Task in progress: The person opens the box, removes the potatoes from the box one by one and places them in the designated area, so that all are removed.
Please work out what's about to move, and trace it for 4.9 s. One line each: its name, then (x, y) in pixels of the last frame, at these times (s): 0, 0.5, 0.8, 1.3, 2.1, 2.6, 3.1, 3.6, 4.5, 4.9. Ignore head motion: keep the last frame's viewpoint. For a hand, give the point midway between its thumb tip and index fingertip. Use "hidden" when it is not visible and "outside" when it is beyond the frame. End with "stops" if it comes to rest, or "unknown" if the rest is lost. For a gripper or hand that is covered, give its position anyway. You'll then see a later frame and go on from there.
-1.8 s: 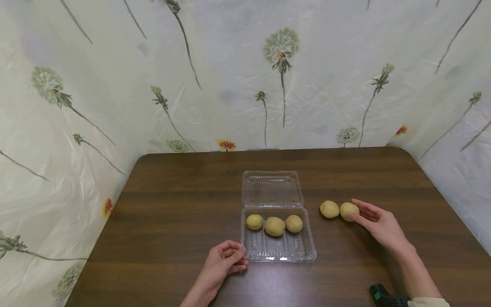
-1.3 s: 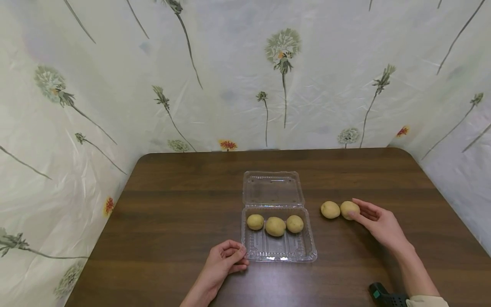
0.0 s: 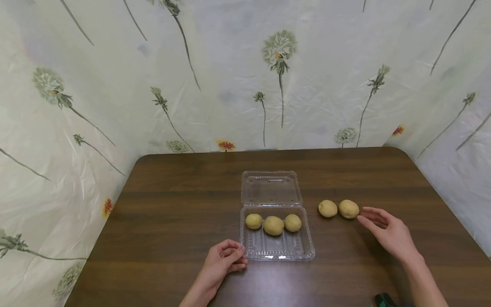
right hand: (366, 210) (366, 218) (361, 219) (346, 224) (329, 227) (320, 225) (309, 224) (300, 220) stops

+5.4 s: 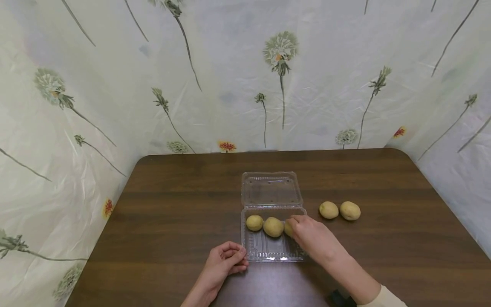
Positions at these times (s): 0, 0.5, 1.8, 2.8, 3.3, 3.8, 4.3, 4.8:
small round yellow potato: (292, 228) (289, 229) (291, 233) (301, 232) (310, 229) (319, 228) (326, 230) (328, 232)
right hand: (297, 226) (294, 226) (295, 229) (309, 226) (317, 224) (325, 223) (333, 224) (335, 226)

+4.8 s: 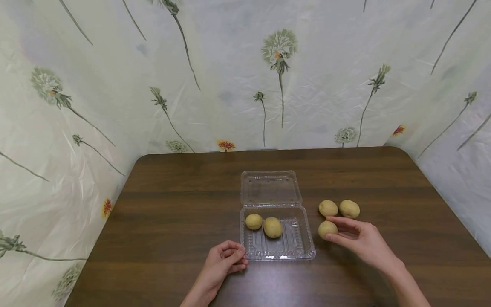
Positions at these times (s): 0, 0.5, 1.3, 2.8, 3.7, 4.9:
right hand: (334, 225) (335, 224) (335, 221) (349, 233) (335, 237) (310, 229)

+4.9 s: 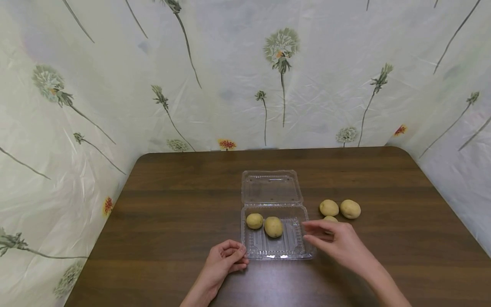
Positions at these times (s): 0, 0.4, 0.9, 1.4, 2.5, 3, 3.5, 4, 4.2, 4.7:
large oval yellow potato: (273, 227) (273, 227) (273, 227) (273, 227) (271, 231) (270, 232) (271, 231) (272, 232) (276, 232) (279, 235)
right hand: (312, 229) (299, 229) (291, 226) (285, 219) (276, 225) (275, 227) (276, 227) (278, 228) (281, 228) (286, 229)

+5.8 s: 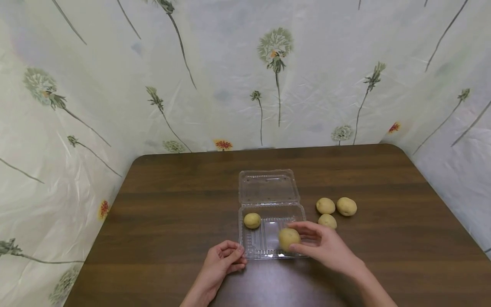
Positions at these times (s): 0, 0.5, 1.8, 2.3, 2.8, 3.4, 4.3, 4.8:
large oval yellow potato: (289, 240) (297, 240) (329, 238) (334, 237) (340, 234) (345, 229) stops
right hand: (298, 233) (305, 234) (337, 231) (342, 230) (349, 227) (354, 223) stops

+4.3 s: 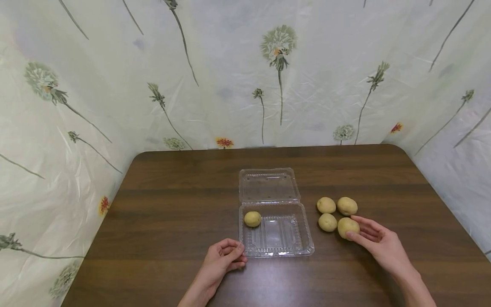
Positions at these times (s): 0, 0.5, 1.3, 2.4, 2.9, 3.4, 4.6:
right hand: (356, 222) (355, 220) (355, 217) (348, 228) (320, 235) (308, 231) (276, 220)

